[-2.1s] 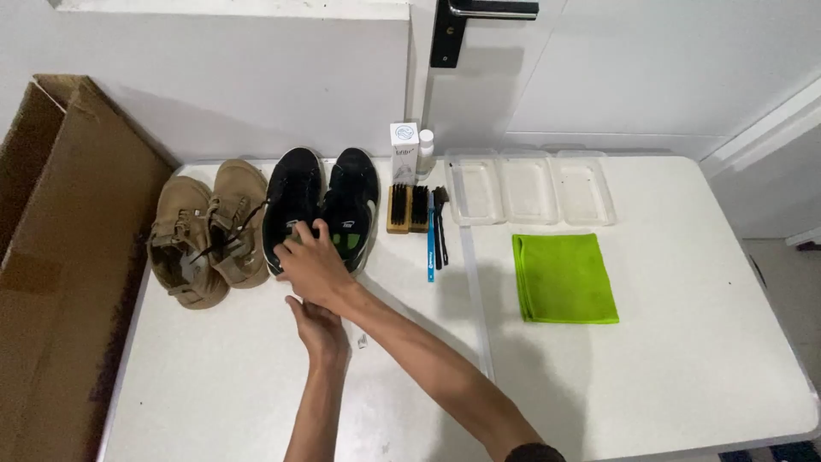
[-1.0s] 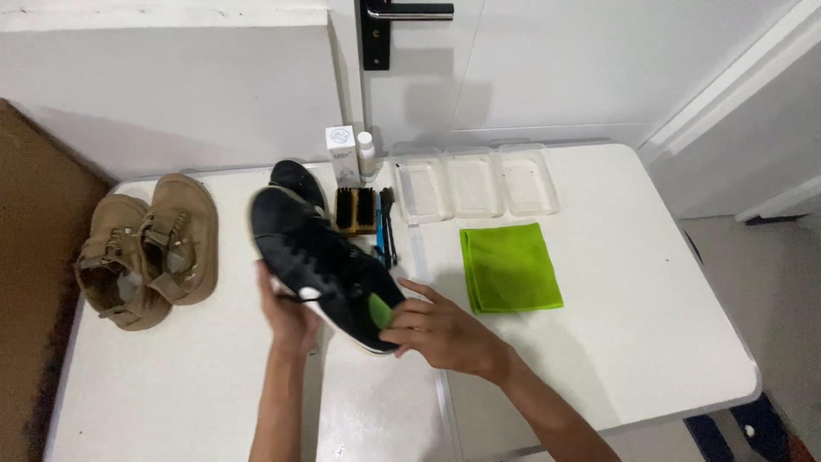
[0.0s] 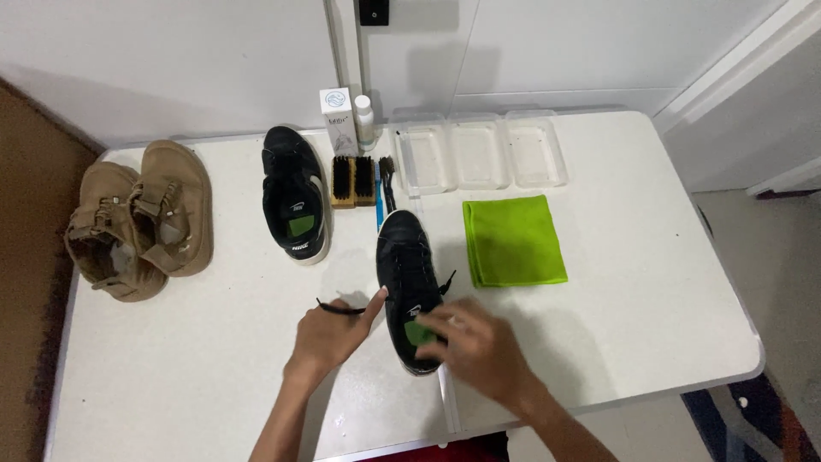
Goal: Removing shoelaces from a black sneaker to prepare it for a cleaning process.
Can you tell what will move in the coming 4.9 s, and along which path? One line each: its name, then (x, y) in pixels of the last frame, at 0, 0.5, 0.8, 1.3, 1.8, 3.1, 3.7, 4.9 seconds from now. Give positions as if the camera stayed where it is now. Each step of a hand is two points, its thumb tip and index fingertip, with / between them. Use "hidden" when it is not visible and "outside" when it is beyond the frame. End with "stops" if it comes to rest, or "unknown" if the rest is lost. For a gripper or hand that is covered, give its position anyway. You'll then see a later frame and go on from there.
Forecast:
left hand: (386, 292)/(353, 345) (404, 308)/(394, 285) (401, 305)/(397, 285) (402, 306)/(383, 270) (398, 306)/(380, 271) (362, 267)/(373, 282) (415, 304)/(410, 293) (407, 300)/(392, 266)
right hand: (416, 348)/(420, 320) (410, 290)/(405, 290) (440, 273)/(446, 270) (413, 287)/(417, 286) (425, 283)/(423, 283) (423, 302)/(421, 284) (427, 302)/(426, 279) (425, 269)/(425, 272)

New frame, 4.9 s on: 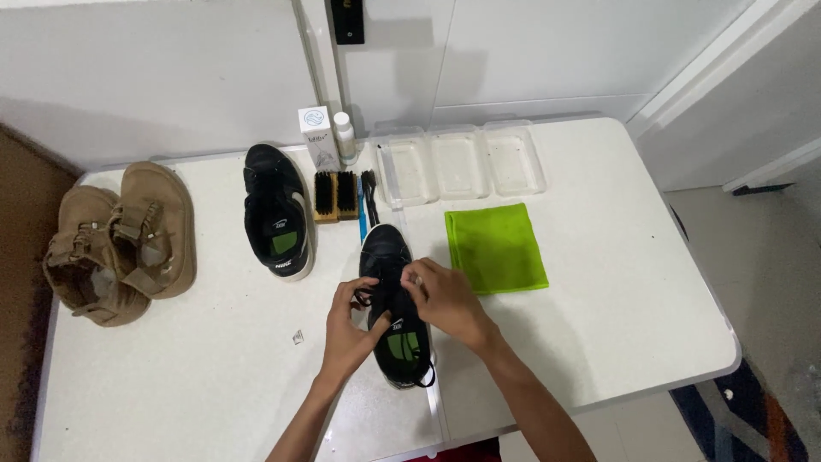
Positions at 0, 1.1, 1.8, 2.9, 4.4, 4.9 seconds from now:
left hand: (390, 313)/(375, 280) (377, 311)/(377, 303) (366, 285)/(374, 291) (375, 299)/(371, 297) (354, 284)/(357, 286) (341, 283)/(351, 288)
right hand: (407, 282)/(407, 284) (418, 265)/(410, 270) (420, 277)/(414, 283) (413, 289)/(415, 293) (453, 278)/(461, 253) (418, 278)/(415, 272)

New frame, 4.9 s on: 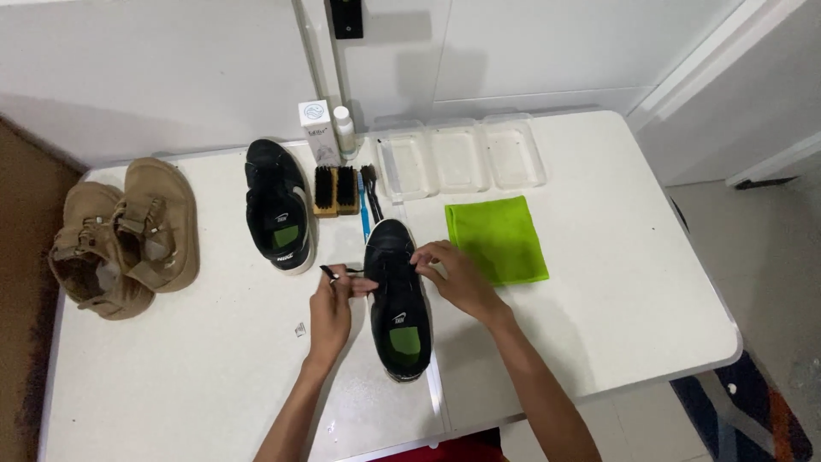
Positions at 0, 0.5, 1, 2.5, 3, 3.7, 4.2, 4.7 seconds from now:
left hand: (341, 275)/(351, 279) (377, 290)/(358, 264) (386, 282)/(385, 276) (383, 290)/(370, 283) (378, 288)/(365, 276) (384, 293)/(375, 282) (340, 270)/(353, 272) (359, 275)/(363, 279)
right hand: (417, 268)/(414, 263) (417, 278)/(413, 273) (416, 263)/(413, 266) (408, 273)/(407, 274) (413, 275)/(410, 275) (415, 277)/(410, 265) (438, 243)/(430, 244) (415, 267)/(417, 270)

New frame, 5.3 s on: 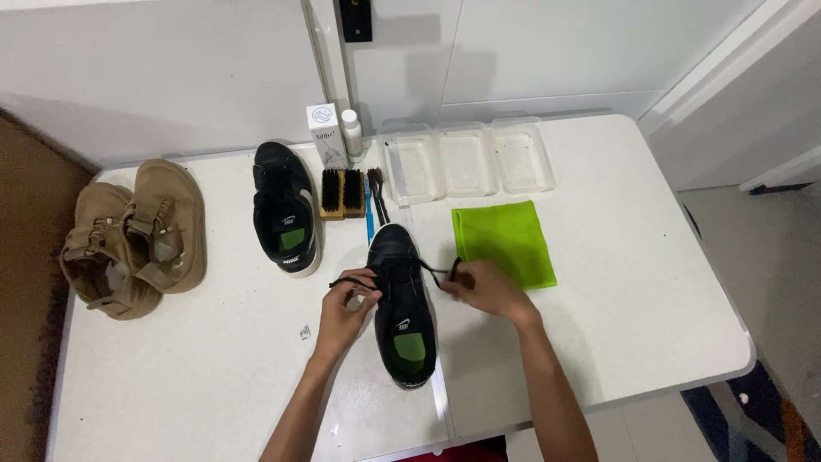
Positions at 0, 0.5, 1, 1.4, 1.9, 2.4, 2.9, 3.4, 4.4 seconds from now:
left hand: (382, 289)/(373, 287) (336, 274)/(346, 270) (367, 294)/(348, 324) (376, 284)/(377, 281) (389, 278)/(391, 274) (385, 274)/(382, 272) (376, 268)/(382, 270) (389, 279)/(381, 269) (370, 262)/(369, 264)
right hand: (447, 289)/(457, 300) (424, 268)/(417, 246) (427, 279)/(419, 287) (421, 275)/(417, 271) (417, 274)/(420, 270) (423, 263)/(416, 257) (424, 262)/(419, 261) (418, 275)/(422, 263) (419, 256)/(421, 259)

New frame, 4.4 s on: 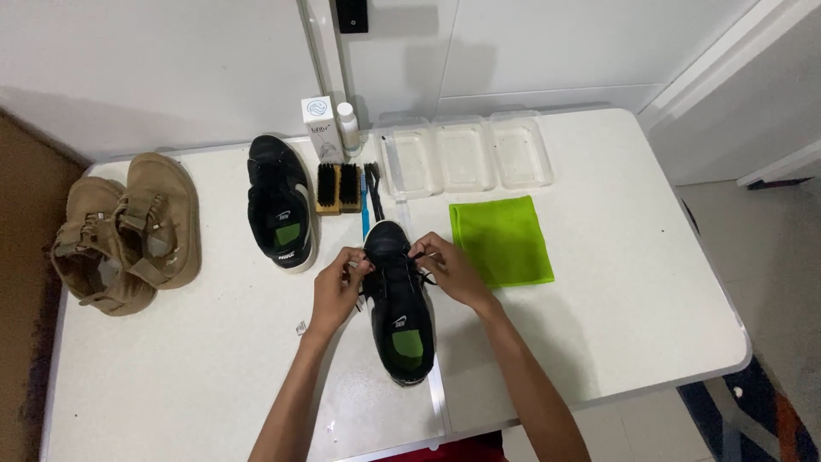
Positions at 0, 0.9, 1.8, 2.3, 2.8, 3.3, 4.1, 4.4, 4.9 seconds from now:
left hand: (366, 259)/(365, 261) (370, 273)/(371, 269) (358, 262)/(361, 267) (375, 287)/(371, 266) (365, 266)/(370, 264) (375, 281)/(371, 260) (361, 264)/(366, 265) (377, 279)/(370, 267) (375, 274)/(373, 273)
right hand: (416, 253)/(418, 256) (414, 278)/(417, 269) (428, 246)/(416, 248) (416, 267)/(411, 257) (422, 250)/(419, 253) (414, 267)/(413, 257) (420, 247)/(418, 250) (416, 267)/(418, 253) (413, 266)/(417, 259)

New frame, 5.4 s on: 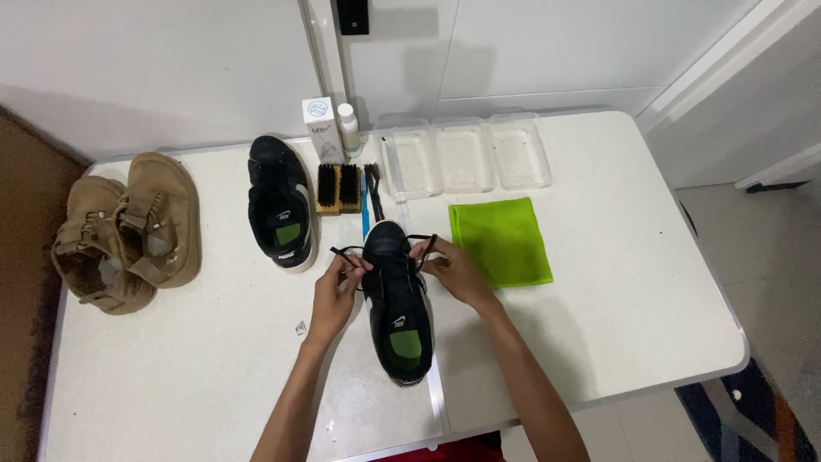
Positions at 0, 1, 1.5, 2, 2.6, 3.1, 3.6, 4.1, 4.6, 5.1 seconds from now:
left hand: (363, 267)/(362, 268) (376, 279)/(371, 271) (351, 262)/(359, 266) (372, 277)/(371, 275) (378, 278)/(370, 267) (373, 272)/(370, 273) (366, 266)/(363, 263) (382, 277)/(358, 261) (349, 283)/(331, 311) (371, 273)/(376, 267)
right hand: (416, 261)/(414, 256) (412, 270)/(412, 256) (422, 247)/(421, 250) (411, 266)/(413, 264) (408, 272)/(413, 255) (425, 249)/(422, 258) (435, 244)/(429, 253) (433, 243)/(426, 255) (433, 258)/(440, 263) (406, 253)/(396, 250)

